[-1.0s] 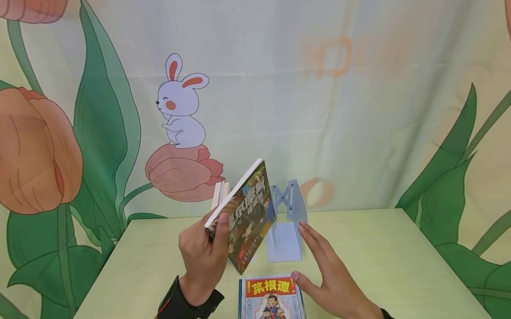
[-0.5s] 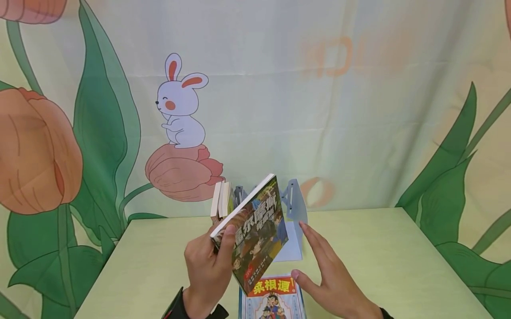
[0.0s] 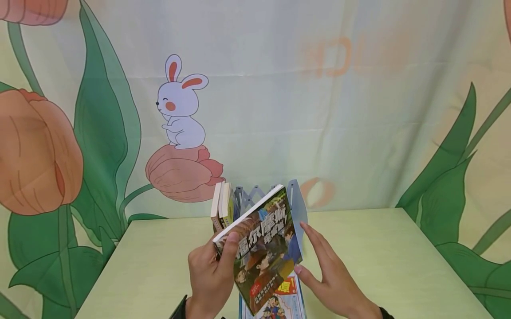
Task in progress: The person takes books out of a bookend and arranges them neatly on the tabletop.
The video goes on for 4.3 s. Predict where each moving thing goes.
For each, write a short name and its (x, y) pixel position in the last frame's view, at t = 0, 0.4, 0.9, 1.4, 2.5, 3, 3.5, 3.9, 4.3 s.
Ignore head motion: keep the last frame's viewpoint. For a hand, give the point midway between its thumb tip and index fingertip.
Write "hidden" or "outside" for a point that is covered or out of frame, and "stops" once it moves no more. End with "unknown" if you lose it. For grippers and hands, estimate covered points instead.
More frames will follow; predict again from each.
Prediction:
dark illustrated Sherlock Holmes book: (261, 248) (266, 258) (269, 263) (268, 265) (270, 263) (273, 259) (270, 262) (274, 268) (275, 274)
left hand: (233, 226) (234, 227) (238, 226) (235, 222) (236, 224) (236, 238) (235, 245) (238, 247) (240, 250)
right hand: (289, 234) (289, 233) (286, 237) (286, 242) (294, 247) (295, 247) (291, 248) (291, 244) (292, 250)

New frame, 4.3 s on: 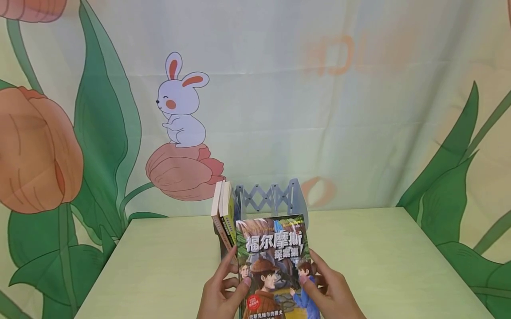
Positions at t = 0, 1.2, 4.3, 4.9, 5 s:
dark illustrated Sherlock Holmes book: (275, 273) (274, 288) (273, 304) stops
left hand: (240, 249) (241, 265) unknown
right hand: (292, 249) (291, 267) (289, 292) unknown

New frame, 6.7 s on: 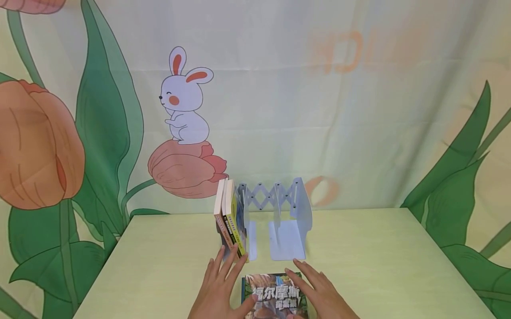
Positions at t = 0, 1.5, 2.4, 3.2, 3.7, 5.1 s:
left hand: (247, 260) (219, 216) (219, 209) stops

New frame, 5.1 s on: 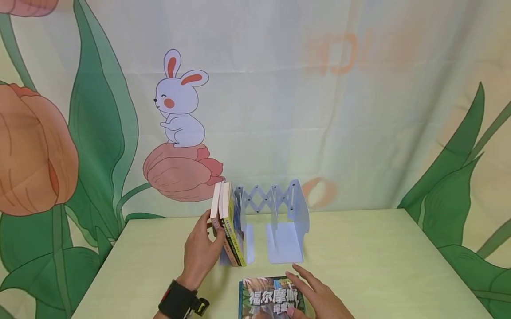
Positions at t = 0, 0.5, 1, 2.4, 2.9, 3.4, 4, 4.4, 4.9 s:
peach and white book with tree illustration: (220, 225) (221, 225) (222, 225) (221, 226) (221, 228) (220, 226) (218, 221) (216, 218) (215, 215)
left hand: (217, 211) (217, 210) (217, 213) (215, 217) (215, 214) (213, 211) (210, 207) (208, 204) (205, 202)

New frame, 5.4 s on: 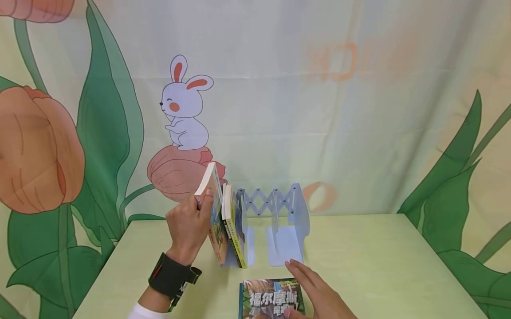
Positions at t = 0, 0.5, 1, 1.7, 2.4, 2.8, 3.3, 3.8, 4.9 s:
peach and white book with tree illustration: (216, 214) (217, 212) (217, 210) (215, 203) (210, 193) (210, 192) (224, 199) (238, 215) (253, 247)
left hand: (204, 200) (207, 199) (207, 198) (203, 193) (198, 187) (197, 188) (209, 191) (220, 200) (230, 223)
right hand: (276, 267) (274, 252) (272, 243) (272, 239) unknown

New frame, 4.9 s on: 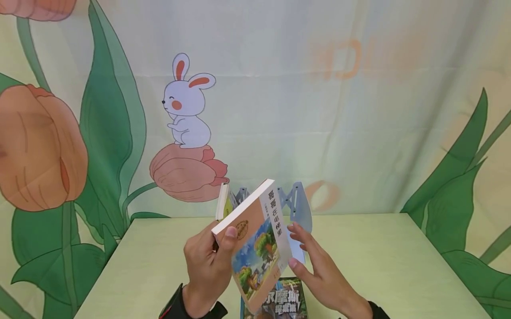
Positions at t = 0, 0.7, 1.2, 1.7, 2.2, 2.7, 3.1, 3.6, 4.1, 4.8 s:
peach and white book with tree illustration: (255, 246) (259, 256) (261, 262) (266, 268) (267, 267) (270, 264) (273, 264) (274, 266) (277, 268) (278, 271)
left hand: (232, 222) (232, 219) (232, 220) (233, 220) (234, 221) (233, 223) (240, 237) (242, 241) stops
right hand: (283, 232) (279, 236) (279, 243) (284, 246) (289, 247) stops

